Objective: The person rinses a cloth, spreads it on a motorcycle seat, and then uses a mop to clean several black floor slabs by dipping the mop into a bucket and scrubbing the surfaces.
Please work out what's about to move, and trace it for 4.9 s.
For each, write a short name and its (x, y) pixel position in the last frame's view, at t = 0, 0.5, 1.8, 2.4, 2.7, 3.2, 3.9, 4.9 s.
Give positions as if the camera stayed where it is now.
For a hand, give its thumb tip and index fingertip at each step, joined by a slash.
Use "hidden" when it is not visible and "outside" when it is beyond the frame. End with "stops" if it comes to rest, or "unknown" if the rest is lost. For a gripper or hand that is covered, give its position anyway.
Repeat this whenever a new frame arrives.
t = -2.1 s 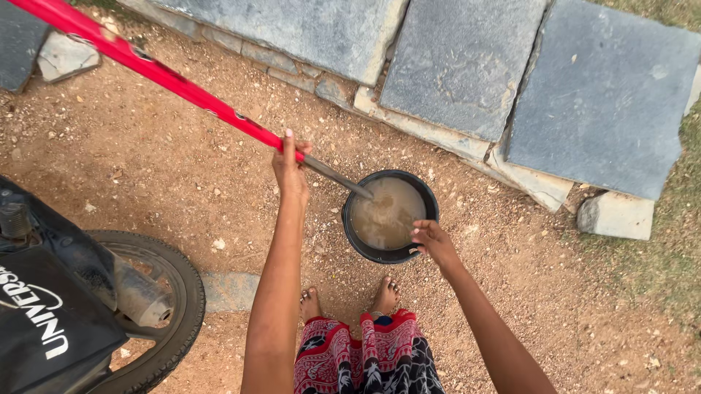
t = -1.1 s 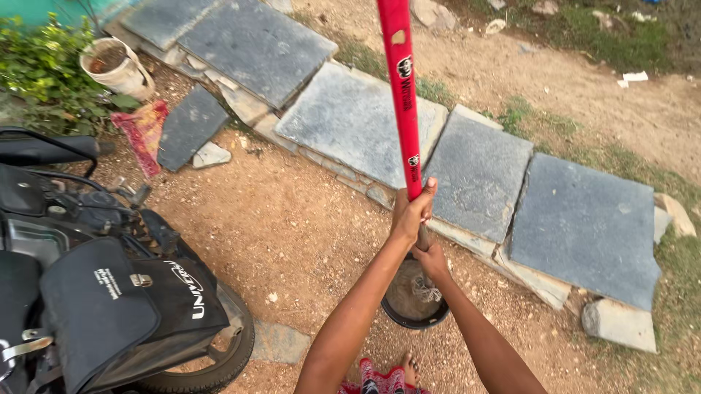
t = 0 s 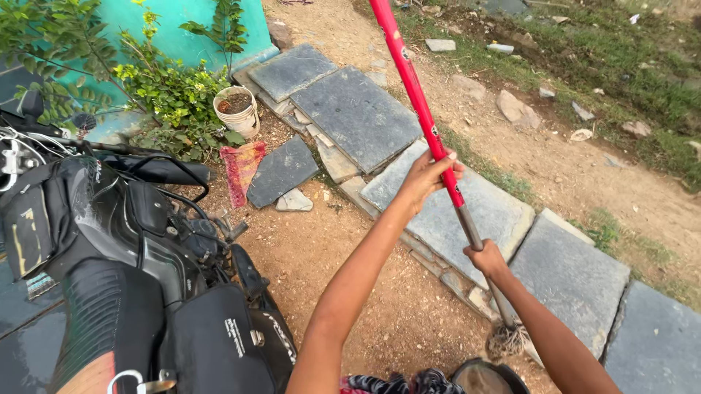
red-handled string mop: (422, 109) (331, 35) (265, 30) (241, 70) (233, 100) (240, 115) (238, 103) (174, 52)
red and yellow cloth: (241, 170) (241, 170) (241, 170) (241, 170) (241, 170) (245, 181) (239, 160) (231, 103)
left hand: (452, 155)/(453, 154) (359, 31)/(362, 42) (270, 44)/(263, 46) (276, 160)/(266, 164) (275, 178)/(269, 179) (272, 200)/(263, 201) (256, 185)/(251, 182) (234, 117)/(232, 115)
right hand: (463, 249)/(474, 259) (413, 136)/(423, 139) (279, 109)/(285, 107) (255, 108)/(256, 106) (232, 110)/(238, 110) (225, 114)/(230, 114) (231, 107)/(237, 107) (254, 106)/(256, 108)

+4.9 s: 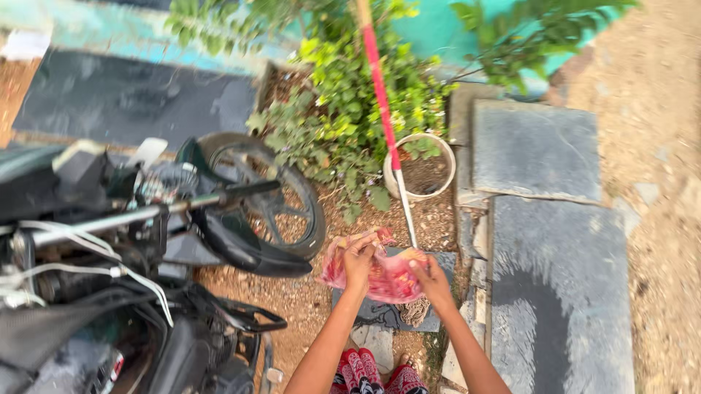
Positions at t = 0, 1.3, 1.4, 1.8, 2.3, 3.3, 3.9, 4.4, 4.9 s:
red and yellow cloth: (378, 268) outside outside outside outside (584, 354) (458, 228) (368, 181) (312, 184)
left hand: (373, 247)/(373, 237) (621, 383)/(610, 366) outside/(642, 365) (588, 355)/(603, 345) outside (640, 304)/(635, 288) (444, 176)/(441, 166) (312, 145)/(313, 140) (295, 158)/(257, 137)
right hand: (413, 264)/(413, 262) outside outside outside outside (651, 344)/(652, 306) (532, 198)/(530, 188) (431, 135)/(431, 129) (365, 155)/(372, 130)

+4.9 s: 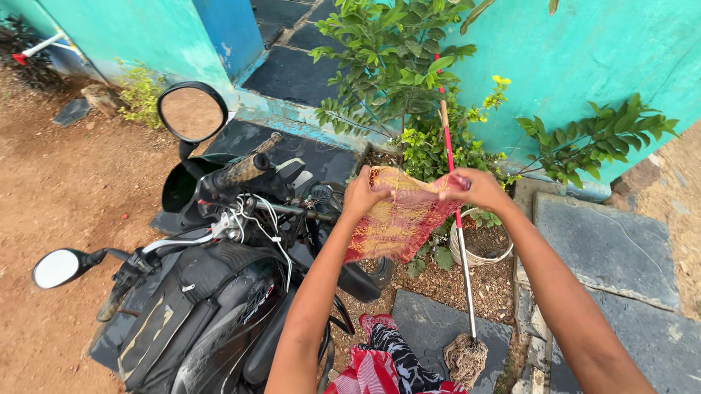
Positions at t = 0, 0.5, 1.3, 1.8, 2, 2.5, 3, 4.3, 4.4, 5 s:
red and yellow cloth: (400, 213) (408, 237) (48, 331) outside (42, 362) (121, 378) (57, 302) (65, 345) (65, 345) hidden
left hand: (393, 192)/(370, 176) (379, 216)/(378, 203) outside outside outside (79, 389)/outside (8, 353)/(7, 336) (89, 320)/(48, 312) (113, 316)/(74, 305) (410, 349)/(401, 310)
right hand: (444, 195)/(449, 181) (450, 205)/(443, 195) (108, 236)/(97, 243) (19, 321)/(5, 306) (97, 318)/(95, 316) (139, 308)/(124, 313) (104, 252)/(90, 255) (93, 323)/(70, 293) (116, 324)/(93, 293) (437, 345)/(451, 308)

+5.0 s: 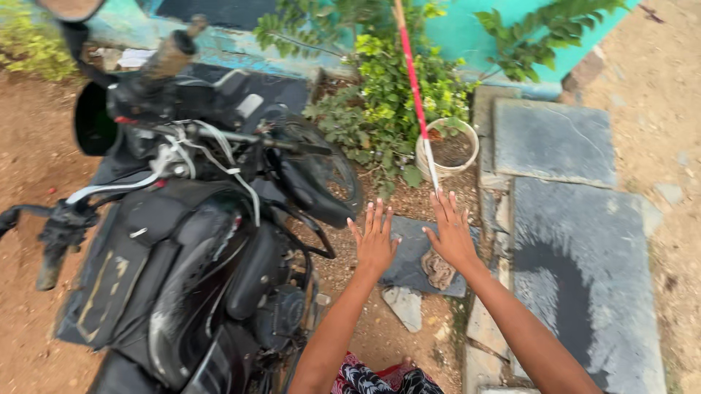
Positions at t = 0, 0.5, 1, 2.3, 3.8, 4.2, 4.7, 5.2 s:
red-handled string mop: (414, 82) (414, 82) (414, 82) (431, 108) (522, 232) (553, 237) (541, 240) (451, 238)
left hand: (399, 240)/(389, 207) (448, 267)/(451, 235) (425, 231)/(426, 205) (437, 151)/(417, 131) (633, 167)/(611, 175) outside/(679, 214) (618, 233)/(598, 237) (494, 251)/(476, 260)
right hand: (424, 230)/(433, 195) (489, 255)/(505, 226) (452, 235)/(460, 219) (432, 205)/(435, 190) (483, 252)/(503, 214) (499, 226)/(500, 222) (486, 239)/(502, 235) (437, 232)/(451, 230)

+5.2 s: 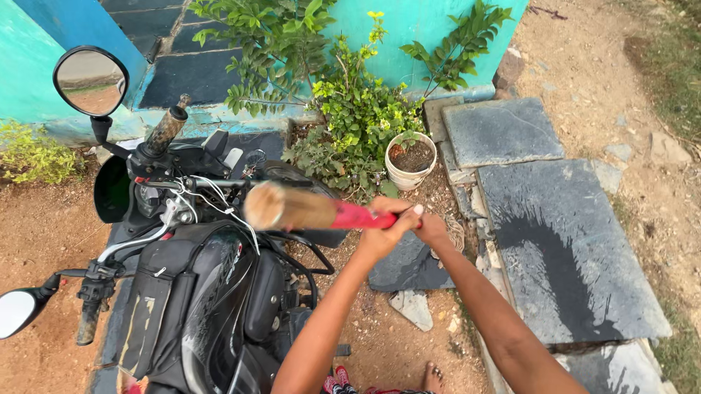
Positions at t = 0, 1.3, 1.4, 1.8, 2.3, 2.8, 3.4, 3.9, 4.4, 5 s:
red-handled string mop: (403, 219) (272, 263) (267, 266) (262, 297) (355, 301) (371, 313) (288, 355) outside (401, 372) (438, 335)
left hand: (420, 213)/(413, 225) (231, 256)/(232, 285) (225, 260)/(227, 290) (175, 291)/(191, 317) (312, 321)/(323, 331) (362, 345)/(346, 361) outside outside outside outside
right hand: (408, 225)/(420, 220) (306, 254)/(307, 248) (300, 257)/(302, 247) (293, 291)/(296, 291) (383, 295)/(382, 296) (384, 292)/(387, 289) (303, 321)/(317, 320) (325, 357)/(332, 354) (402, 341)/(405, 344) (442, 310)/(443, 313)

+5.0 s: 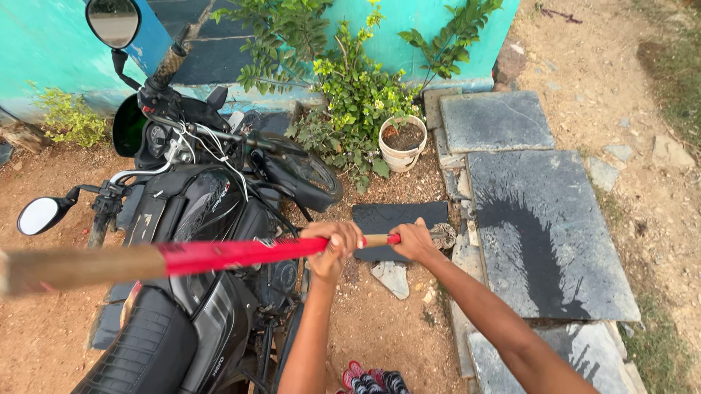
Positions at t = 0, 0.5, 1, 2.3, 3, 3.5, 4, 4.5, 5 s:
red-handled string mop: (372, 241) (352, 228) (401, 109) (472, 53) (419, 76) (455, 50) (465, 78) (396, 64) (375, 78)
left hand: (335, 238)/(339, 253) (311, 197)/(306, 221) (382, 11)/(374, 43) (462, 9)/(447, 38) (363, 25)/(358, 50) outside/(406, 17) (456, 77)/(434, 81) (372, 49)/(358, 67) (303, 36)/(311, 70)
right hand: (393, 241)/(395, 245) (375, 239)/(378, 240) (409, 145)/(414, 149) (472, 69)/(477, 75) (430, 97)/(436, 98) (464, 70)/(464, 76) (454, 94)/(458, 94) (388, 83)/(392, 85) (376, 103)/(379, 103)

